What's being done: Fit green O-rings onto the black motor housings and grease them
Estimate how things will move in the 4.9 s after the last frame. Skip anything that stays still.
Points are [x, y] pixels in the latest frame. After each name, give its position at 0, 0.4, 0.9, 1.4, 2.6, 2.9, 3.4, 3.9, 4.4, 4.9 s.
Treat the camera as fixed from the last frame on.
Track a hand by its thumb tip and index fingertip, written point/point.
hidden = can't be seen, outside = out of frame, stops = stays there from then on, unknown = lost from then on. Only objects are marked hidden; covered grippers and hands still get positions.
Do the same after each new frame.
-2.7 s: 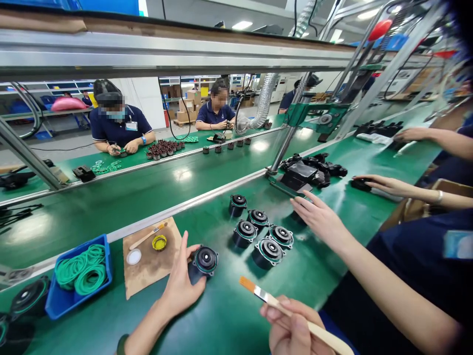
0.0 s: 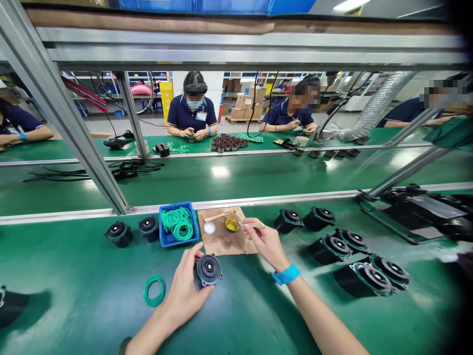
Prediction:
wooden brush with orange bristles: [248, 226] [270, 229] [257, 273] [257, 292] [246, 260] [243, 257] [243, 253] [249, 254] [251, 286] [251, 272]
left hand: [206, 283]/[203, 244] [208, 285]/[198, 246] [209, 286]/[200, 247] [210, 286]/[200, 247] [215, 295]/[197, 243] [209, 292]/[198, 240] [210, 295]/[198, 242] [206, 288]/[192, 239] [212, 289]/[194, 240] [209, 287]/[195, 239]
right hand: [246, 226]/[241, 228] [271, 224]/[264, 224] [258, 272]/[250, 273] [250, 289]/[244, 291] [243, 255]/[242, 269] [240, 252]/[239, 266] [240, 251]/[238, 264] [245, 252]/[244, 262] [245, 281]/[246, 290] [246, 271]/[242, 271]

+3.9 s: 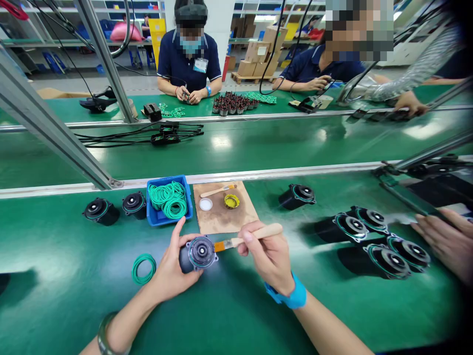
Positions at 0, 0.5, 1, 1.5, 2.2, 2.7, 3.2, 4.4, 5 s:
wooden brush with orange bristles: [248, 238] [249, 276] [250, 259] [253, 260] [247, 254] [298, 274] [310, 280] hidden hidden
black motor housing: [198, 254] [197, 255] [198, 256] [197, 254] [197, 255] [198, 253] [201, 258] [296, 234] [268, 192]
left hand: [197, 268]/[183, 218] [204, 268]/[185, 219] [201, 267]/[186, 219] [200, 266]/[184, 219] [200, 267]/[184, 220] [203, 274]/[185, 222] [204, 277]/[187, 227] [299, 252]/[289, 206] [274, 203]/[259, 174]
right hand: [244, 235]/[242, 247] [241, 268]/[243, 281] [244, 257]/[240, 260] [247, 258]/[246, 266] [241, 251]/[242, 260] [291, 270]/[281, 270] [308, 276]/[297, 273] unknown

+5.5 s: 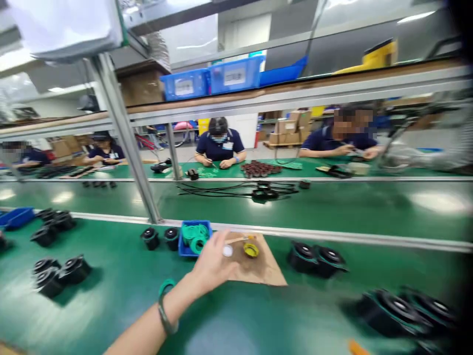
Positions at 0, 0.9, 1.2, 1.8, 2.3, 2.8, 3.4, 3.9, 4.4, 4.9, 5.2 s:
wooden brush with orange bristles: hidden [250, 230] [258, 236] [263, 242] [270, 272] [253, 289] [246, 271] [248, 299] [248, 311] [251, 307] [246, 317]
black motor housing: [151, 239] [208, 286] [215, 288] [215, 288] [216, 287] [215, 286] [215, 289] stops
left hand: [230, 264]/[224, 228] [203, 299]/[208, 260] [210, 302]/[211, 261] [213, 302]/[210, 265] [213, 300]/[209, 263] [214, 297]/[209, 261] [212, 303]/[208, 262] [212, 300]/[210, 263] [204, 298]/[210, 258] [207, 302]/[210, 260] [214, 306]/[212, 262]

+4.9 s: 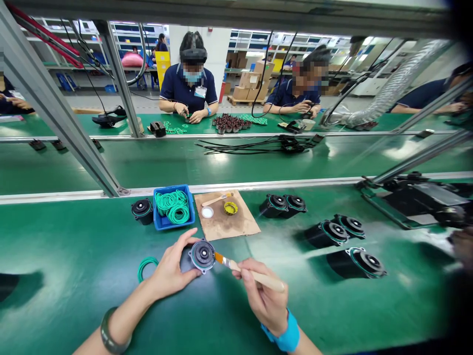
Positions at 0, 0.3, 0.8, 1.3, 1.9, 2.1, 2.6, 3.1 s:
wooden brush with orange bristles: [249, 272] [248, 285] [245, 287] [243, 288] [234, 297] [231, 291] [233, 285] [230, 287]
left hand: [196, 271]/[196, 231] [204, 273]/[197, 232] [206, 275]/[196, 228] [204, 277]/[194, 228] [207, 273]/[193, 231] stops
right hand: [245, 270]/[240, 274] [242, 281]/[238, 286] [238, 283]/[233, 288] [236, 284]/[232, 290] [229, 289]/[223, 294] [225, 285]/[221, 289] [228, 278]/[225, 285] [228, 281]/[224, 290]

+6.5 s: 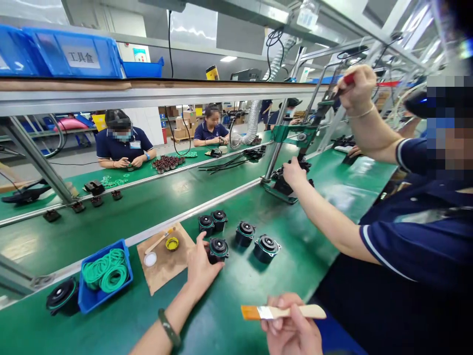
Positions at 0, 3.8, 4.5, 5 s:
wooden brush with orange bristles: [283, 313] [182, 234] [185, 232] [189, 230]
black motor housing: [217, 251] [233, 242] stops
black motor housing: [64, 298] hidden hidden [140, 310]
right hand: [293, 304]/[278, 308] [180, 232]/[179, 235] [187, 228]/[187, 230] [190, 229]/[192, 229]

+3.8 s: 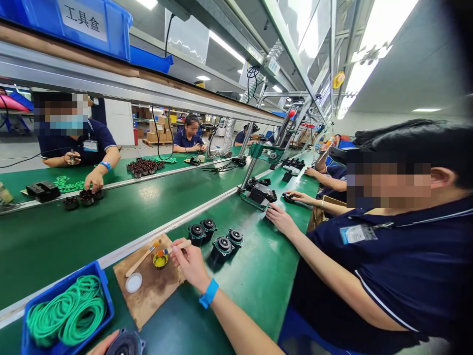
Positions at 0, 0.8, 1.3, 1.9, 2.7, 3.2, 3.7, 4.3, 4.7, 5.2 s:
wooden brush with orange bristles: [174, 248] [180, 245] [188, 243] [181, 254] [187, 271] outside outside outside outside outside
right hand: [174, 246]/[170, 249] [184, 241]/[180, 243] [193, 242]/[188, 241] [179, 254]/[179, 251] [190, 273]/[182, 269] outside outside outside outside outside

